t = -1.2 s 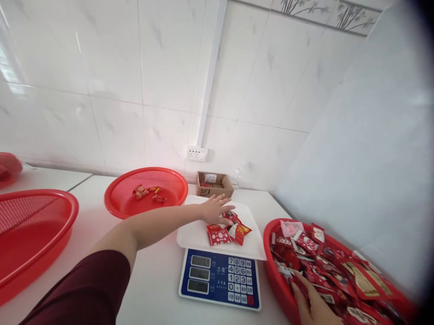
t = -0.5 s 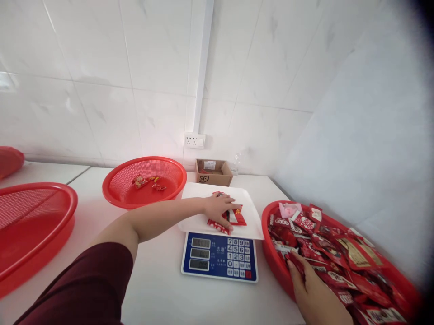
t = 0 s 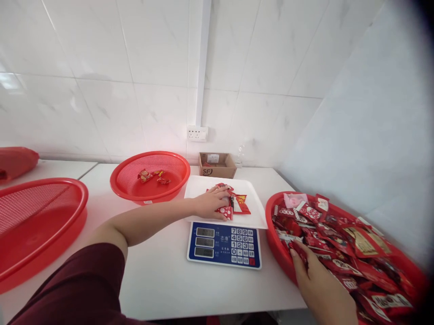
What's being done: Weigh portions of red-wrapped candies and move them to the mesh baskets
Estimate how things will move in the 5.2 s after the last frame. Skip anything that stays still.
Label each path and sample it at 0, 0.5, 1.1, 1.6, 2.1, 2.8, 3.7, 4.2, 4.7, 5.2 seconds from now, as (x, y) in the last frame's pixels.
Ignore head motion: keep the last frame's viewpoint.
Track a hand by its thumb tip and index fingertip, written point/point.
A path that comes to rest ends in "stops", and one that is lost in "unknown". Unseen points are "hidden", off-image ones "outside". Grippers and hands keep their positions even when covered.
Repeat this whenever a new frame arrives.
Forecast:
red packet with white dots: (226, 211) (254, 272) hidden hidden hidden hidden hidden hidden hidden hidden
long red candy packet: (300, 254) (322, 284) (326, 286) (302, 253) (300, 255) (300, 255) stops
red mesh basket: (150, 177) (150, 177) (150, 177) (150, 177) (150, 177) (150, 177) (127, 214) (99, 263) outside outside
red mesh basket: (35, 226) (35, 226) (35, 226) (35, 226) (35, 226) (35, 226) outside (96, 175) (149, 173) (149, 179)
small dark red candy packet: (225, 190) (225, 190) (225, 190) (229, 188) (221, 189) (146, 179) outside stops
left hand: (226, 221)/(227, 209) (259, 294)/(257, 268) (254, 260)/(263, 243) (240, 211)/(236, 194) (245, 217)/(242, 196) (170, 187)/(167, 173) (83, 208)/(69, 196) (94, 201)/(108, 188) (128, 182)/(138, 176) (185, 193)/(185, 182)
right hand: (296, 250)/(295, 244) (294, 274)/(292, 265) (303, 267)/(304, 252) (295, 250)/(293, 239) (296, 251)/(295, 239) (296, 256)/(293, 239) (299, 260)/(294, 237) (301, 265)/(293, 242) (299, 261)/(292, 239) (297, 258)/(295, 238)

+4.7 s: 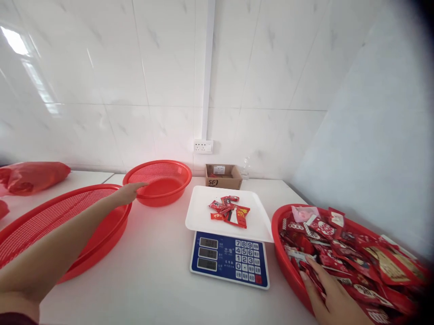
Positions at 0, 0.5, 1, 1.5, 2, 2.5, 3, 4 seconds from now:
small red and orange candies: (217, 216) (217, 216) (217, 216) (225, 213) (184, 176) hidden hidden hidden
bunch of red and yellow candy packets: (238, 215) (238, 215) (238, 215) (238, 215) (238, 215) (238, 215) (249, 212) (164, 194)
left hand: (140, 190)/(149, 185) (190, 202)/(191, 191) (218, 210)/(220, 194) (233, 223)/(234, 209) (193, 178)/(190, 174) (237, 216)/(236, 196) (260, 227)/(251, 208) (173, 203)/(171, 194)

